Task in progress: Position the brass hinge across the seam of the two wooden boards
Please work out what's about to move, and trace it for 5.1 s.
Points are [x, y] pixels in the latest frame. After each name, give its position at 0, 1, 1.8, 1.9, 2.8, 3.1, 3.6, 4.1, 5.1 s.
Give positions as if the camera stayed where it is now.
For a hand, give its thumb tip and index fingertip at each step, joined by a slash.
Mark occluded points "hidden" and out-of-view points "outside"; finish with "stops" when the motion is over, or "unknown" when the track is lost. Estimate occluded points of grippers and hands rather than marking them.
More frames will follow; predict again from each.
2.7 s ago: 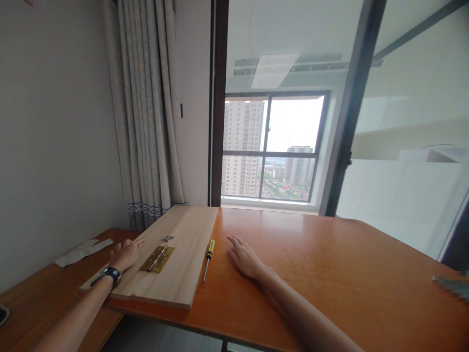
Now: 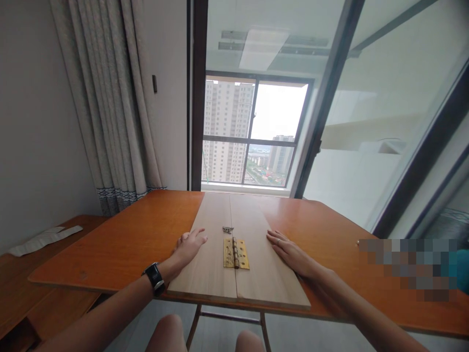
brass hinge: [236, 253] [237, 255] [240, 218] [241, 217] [235, 217] [235, 218] [236, 223] [237, 223] [238, 216]
light wooden board: [260, 248] [253, 239] stops
left hand: [202, 235]/[202, 231] [237, 254]/[231, 238] [237, 215]/[236, 210] [238, 216]/[236, 211] [241, 225]/[240, 221] [242, 225]/[240, 219] [238, 216]/[237, 211] [230, 207]/[230, 215] [242, 227]/[241, 207]
right hand: [272, 245]/[265, 236] [237, 254]/[241, 237] [245, 213]/[251, 213] [246, 212]/[251, 212] [245, 214]/[237, 216] [239, 215]/[240, 218] [242, 212]/[244, 216] [242, 211]/[243, 216] [246, 210]/[243, 203]

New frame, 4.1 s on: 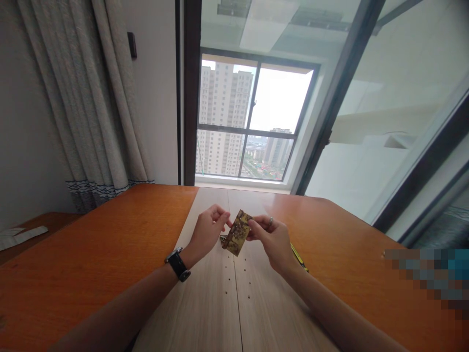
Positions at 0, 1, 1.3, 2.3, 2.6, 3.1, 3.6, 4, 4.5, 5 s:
brass hinge: [237, 233] [240, 222] [242, 230] [236, 226] [239, 227] [236, 224] [245, 230] [246, 231] [241, 224] [243, 225]
left hand: [230, 212]/[228, 223] [245, 240]/[244, 212] [246, 226]/[245, 221] [243, 227]/[239, 219] [246, 236]/[242, 222] [244, 237]/[240, 229] [241, 223]/[250, 219] [244, 228]/[247, 214] [246, 231]/[240, 206] [249, 241]/[245, 210]
right hand: [247, 220]/[247, 225] [251, 218]/[246, 207] [254, 216]/[250, 212] [242, 222]/[237, 213] [241, 226]/[240, 217] [240, 230]/[249, 226] [250, 217]/[256, 222] [251, 218]/[254, 223] [247, 224]/[245, 217] [245, 225]/[247, 222]

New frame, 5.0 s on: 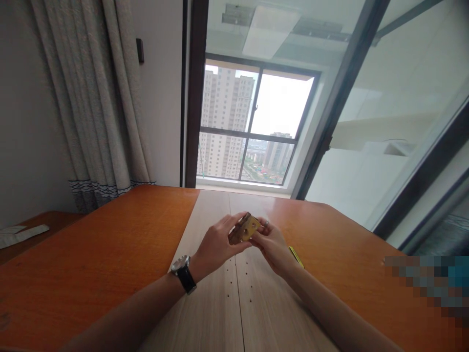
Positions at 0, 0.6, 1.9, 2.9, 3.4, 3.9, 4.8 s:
left hand: [251, 245]/[248, 214] [247, 242]/[257, 223] [241, 232]/[240, 216] [237, 227]/[233, 208] [234, 219]/[236, 217] [240, 227]/[235, 210] [247, 239]/[248, 225]
right hand: [247, 230]/[249, 227] [252, 226]/[255, 222] [259, 215]/[247, 213] [248, 229]/[245, 226] [250, 227]/[247, 222] [255, 223]/[254, 205] [254, 223]/[250, 209]

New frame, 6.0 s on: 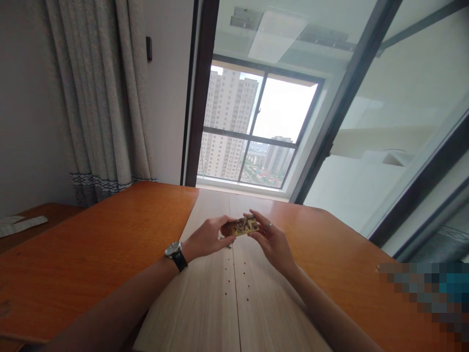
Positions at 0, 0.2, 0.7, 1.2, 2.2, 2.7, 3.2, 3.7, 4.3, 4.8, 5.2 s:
brass hinge: [240, 227] [239, 227] [243, 226] [248, 234] [245, 231] [238, 223] [247, 226] [241, 224] stops
left hand: [234, 239]/[238, 224] [236, 241]/[239, 226] [236, 239]/[240, 219] [237, 242]/[247, 228] [238, 232]/[239, 229] [231, 225]/[233, 217] [233, 228]/[237, 228] [231, 224]/[233, 228] [237, 228]/[233, 230] [233, 225]/[228, 230] [232, 222]/[225, 227]
right hand: [249, 232]/[249, 211] [248, 232]/[248, 209] [253, 228]/[251, 210] [257, 229]/[254, 227] [259, 231]/[250, 229] [251, 234]/[246, 213] [248, 235]/[245, 221] [248, 235]/[245, 215] [252, 227]/[249, 230] [248, 227]/[248, 237] [249, 231]/[246, 220]

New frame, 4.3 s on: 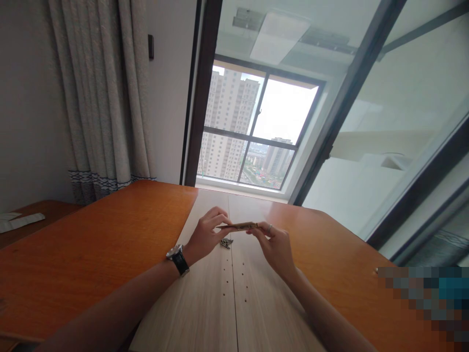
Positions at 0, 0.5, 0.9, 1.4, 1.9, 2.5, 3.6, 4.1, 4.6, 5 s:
brass hinge: [239, 227] [237, 229] [237, 226] [238, 229] [240, 230] [242, 231] [240, 229] [237, 230] [235, 234] [234, 237]
left hand: [236, 228]/[232, 230] [232, 226]/[227, 230] [231, 223]/[224, 228] [235, 228]/[227, 233] [236, 230]/[230, 236] [238, 229]/[240, 237] [244, 250]/[244, 210] [239, 228]/[238, 206] [240, 226]/[240, 213] [242, 228]/[233, 211]
right hand: [252, 228]/[248, 231] [247, 228]/[247, 238] [248, 232]/[245, 221] [247, 234]/[255, 208] [248, 232]/[249, 212] [250, 227]/[250, 223] [246, 235]/[247, 216] [250, 228]/[247, 211] [233, 248]/[241, 210] [231, 253]/[241, 212]

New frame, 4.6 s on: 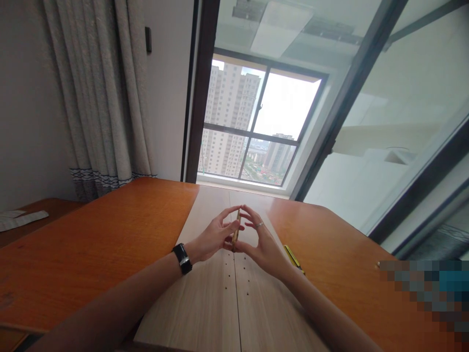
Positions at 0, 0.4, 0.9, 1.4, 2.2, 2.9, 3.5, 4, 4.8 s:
brass hinge: [237, 229] [236, 233] [236, 228] [237, 217] [238, 221] [246, 226] [238, 221] [242, 224] [242, 250]
left hand: [242, 221]/[242, 208] [244, 223]/[235, 207] [233, 215]/[231, 208] [229, 208]/[236, 206] [241, 220]/[241, 219] [241, 234]/[243, 211] [240, 220]/[242, 222] [242, 222]/[243, 223] [240, 222]/[232, 237]
right hand: [235, 243]/[243, 206] [233, 248]/[243, 207] [241, 236]/[248, 207] [246, 233]/[247, 209] [240, 238]/[234, 222] [246, 231]/[242, 225] [245, 228]/[245, 219] [248, 224]/[249, 222] [246, 238]/[242, 243]

